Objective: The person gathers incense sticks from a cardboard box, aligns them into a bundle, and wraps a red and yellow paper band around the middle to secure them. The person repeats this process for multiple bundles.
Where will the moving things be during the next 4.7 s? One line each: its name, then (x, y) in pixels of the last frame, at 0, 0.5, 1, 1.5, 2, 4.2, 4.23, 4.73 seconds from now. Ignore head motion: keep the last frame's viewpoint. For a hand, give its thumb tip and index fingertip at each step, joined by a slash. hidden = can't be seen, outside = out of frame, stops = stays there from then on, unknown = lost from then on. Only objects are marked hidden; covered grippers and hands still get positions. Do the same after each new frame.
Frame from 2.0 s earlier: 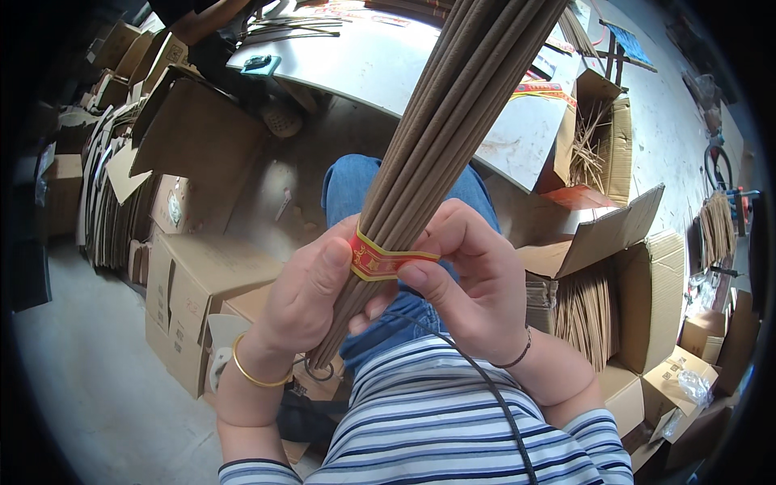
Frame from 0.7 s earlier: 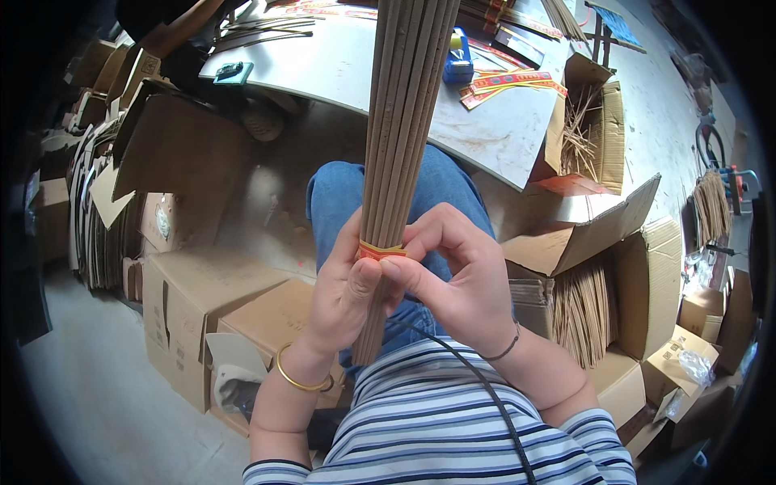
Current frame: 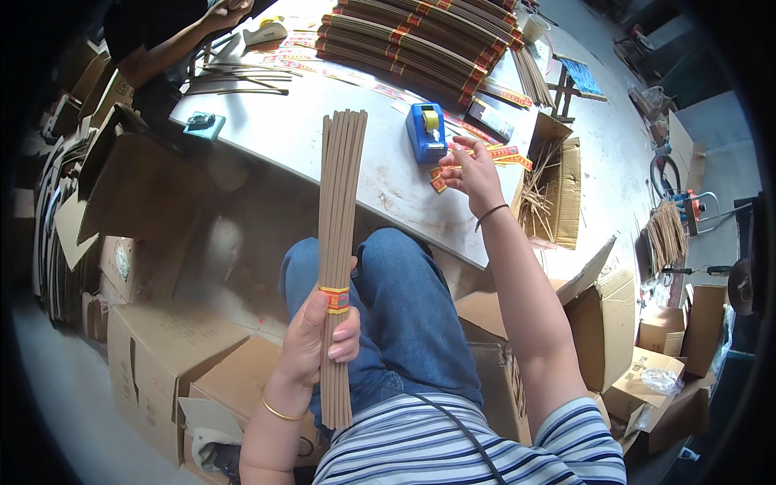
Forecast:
bundle of brown incense sticks: (337, 255) (336, 255) (335, 256) (345, 266) (366, 294) (377, 319) stops
red and yellow paper band: (336, 298) (335, 299) (335, 299) (341, 316) (352, 365) (368, 411) (367, 409) (372, 384)
right hand: (454, 146)/(448, 145) (443, 136)/(438, 142) (437, 152)/(432, 159) (400, 281)/(399, 277) (374, 386)/(390, 365) (377, 407)/(381, 387) (379, 403)/(384, 389) (360, 408)/(363, 363)

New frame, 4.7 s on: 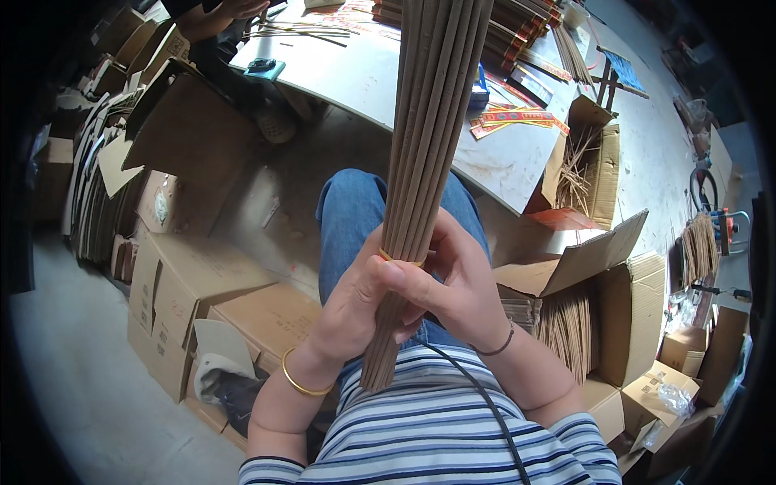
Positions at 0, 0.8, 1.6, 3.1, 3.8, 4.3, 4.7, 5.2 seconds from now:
bundle of brown incense sticks: (415, 188) (318, 228) (325, 224) (415, 46) (329, 151) (339, 187) (364, 182) (386, 228)
red and yellow paper band: (400, 261) (350, 265) (368, 277) hidden hidden hidden hidden hidden
red and yellow paper band: hidden hidden hidden hidden (513, 119) (497, 109) (435, 210) (413, 253)
left hand: (368, 257)/(424, 231) (218, 119)/(231, 107) (210, 91)/(228, 103) (458, 4)/(440, 7) (371, 152)/(348, 160) (375, 191)/(357, 190) (399, 189)/(388, 183) (416, 243)/(388, 213)
right hand: (384, 274)/(395, 241) (413, 355)/(395, 332) (422, 353)/(417, 337) (390, 118)/(396, 112) (497, 129)/(496, 124) (498, 111)/(501, 112) (434, 187)/(430, 191) (417, 260)/(437, 249)

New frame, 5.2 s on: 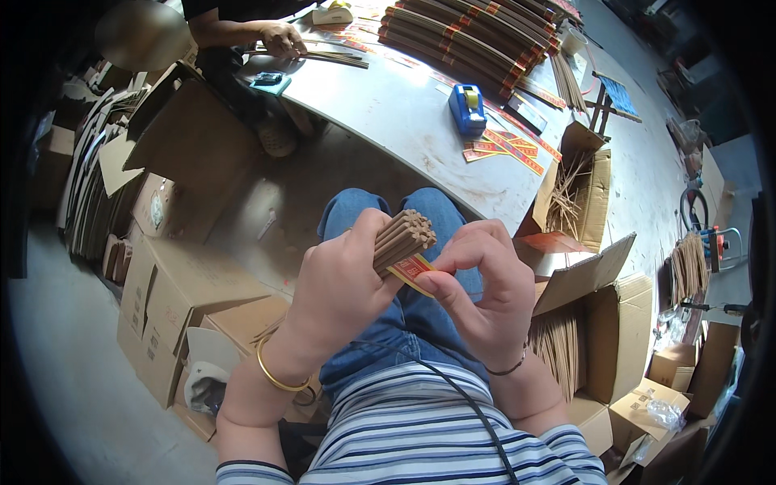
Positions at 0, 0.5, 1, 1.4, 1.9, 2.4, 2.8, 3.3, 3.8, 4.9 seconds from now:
bundle of brown incense sticks: (388, 249) (391, 260) (411, 254) (414, 282) (421, 313) (423, 347) (423, 395) (329, 325) (365, 335) (360, 325)
red and yellow paper band: hidden hidden hidden hidden hidden hidden hidden (307, 323) (354, 335) (334, 324)
red and yellow paper band: (413, 273) (407, 271) (411, 284) (401, 298) (399, 325) (409, 349) (417, 384) (426, 324) (487, 252) (498, 335)
left hand: (415, 264)/(390, 234) (422, 284)/(393, 250) (394, 255)/(398, 263) (379, 257)/(410, 299) (396, 282)/(419, 324) (412, 299)/(427, 369) (427, 355)/(433, 412) (461, 335)/(457, 321) (494, 292)/(498, 289) (485, 333)/(481, 304)
right hand: (417, 280)/(436, 270) (415, 278)/(438, 274) (411, 306)/(444, 287) (424, 311)/(451, 294) (429, 340)/(461, 309) (441, 373)/(472, 258) (449, 412)/(489, 263) (449, 349)/(451, 309) (492, 309)/(491, 287) (496, 329)/(489, 311)

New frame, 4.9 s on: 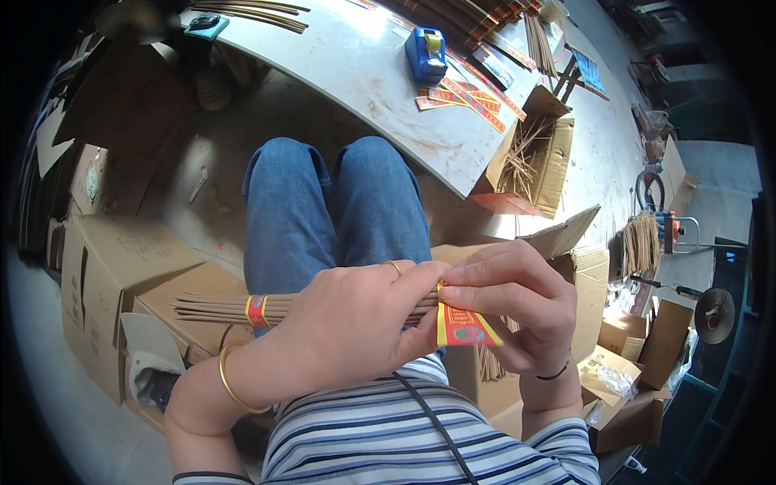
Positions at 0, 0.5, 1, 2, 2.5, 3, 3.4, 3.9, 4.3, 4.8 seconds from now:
bundle of brown incense sticks: (289, 309) (292, 317) (303, 323) (461, 231) (446, 259) (423, 289) (415, 291) (400, 287) (417, 298) (410, 295)
red and yellow paper band: (257, 310) (261, 318) (275, 324) hidden hidden hidden hidden hidden hidden hidden
red and yellow paper band: (461, 320) (479, 358) (493, 355) (450, 262) (432, 281) (408, 310) (402, 316) (393, 310) (407, 324) (405, 324)
left hand: (444, 316)/(437, 279) (447, 330)/(453, 288) (462, 336)/(468, 283) (453, 246)/(445, 211) (426, 245)/(457, 219) (395, 258)/(449, 234) (375, 253)/(447, 248) (384, 238)/(420, 195) (414, 371)/(409, 247) (396, 393)/(407, 258)
right hand: (458, 313)/(451, 294) (468, 339)/(468, 321) (466, 342)/(478, 330) (560, 332)/(532, 270) (464, 291)/(473, 283) (445, 314)/(463, 299) (440, 322)/(452, 304) (425, 330)/(446, 316) (412, 346)/(435, 327) (419, 333)/(439, 319)

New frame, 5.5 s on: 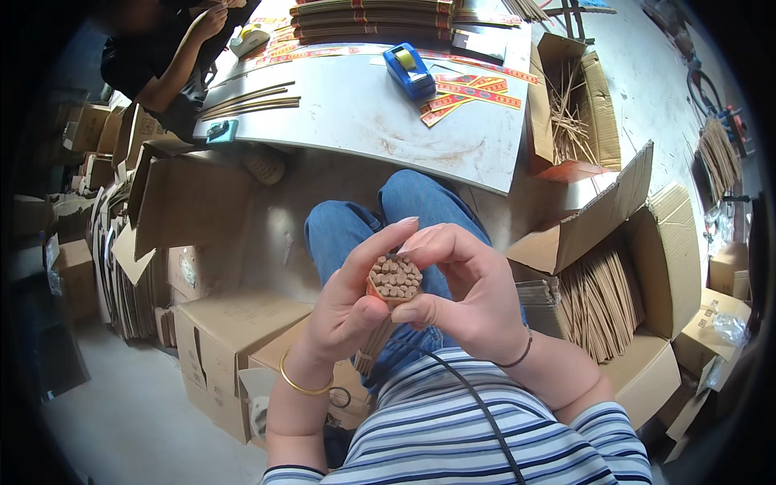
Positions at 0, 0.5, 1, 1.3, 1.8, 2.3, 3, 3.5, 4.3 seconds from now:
bundle of brown incense sticks: (390, 291) (352, 278) (343, 262) (341, 260) (342, 258) (342, 264) (362, 223) stops
red and yellow paper band: hidden (339, 319) (323, 297) (320, 295) (320, 293) (320, 303) hidden hidden hidden
red and yellow paper band: (381, 297) (365, 211) (361, 202) (358, 199) (357, 201) (356, 203) (369, 221) (364, 223) (365, 232)
left hand: (371, 316)/(405, 225) (357, 212)/(381, 171) (350, 201)/(380, 168) (347, 199)/(379, 165) (348, 198)/(378, 165) (349, 202)/(373, 163) (374, 227)/(376, 174) (365, 230)/(372, 176) (368, 240)/(371, 185)
right hand: (396, 311)/(409, 266) (411, 162)/(403, 155) (427, 74)/(430, 79) (416, 85)/(417, 92) (416, 97)/(414, 106) (386, 154)/(387, 155) (384, 250)/(396, 233) (392, 227)/(399, 215) (387, 236)/(406, 219)

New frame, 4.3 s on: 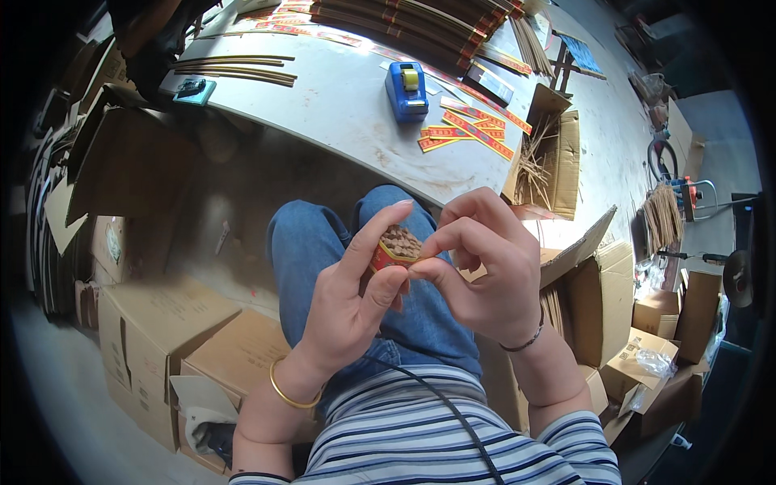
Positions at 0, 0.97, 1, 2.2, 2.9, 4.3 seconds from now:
bundle of brown incense sticks: (390, 252) (403, 269) (405, 272) (141, 288) (210, 326) (295, 319)
red and yellow paper band: hidden hidden hidden (213, 346) (231, 341) (262, 301)
red and yellow paper band: (389, 257) (398, 277) (399, 277) hidden hidden (162, 238)
left hand: (402, 270)/(401, 207) (409, 294)/(412, 218) (406, 292)/(414, 219) unknown
right hand: (411, 266)/(435, 251) (410, 281)/(421, 242) (413, 281)/(418, 248) (303, 394)/(288, 353) (354, 419)/(353, 390) (377, 396)/(403, 398)

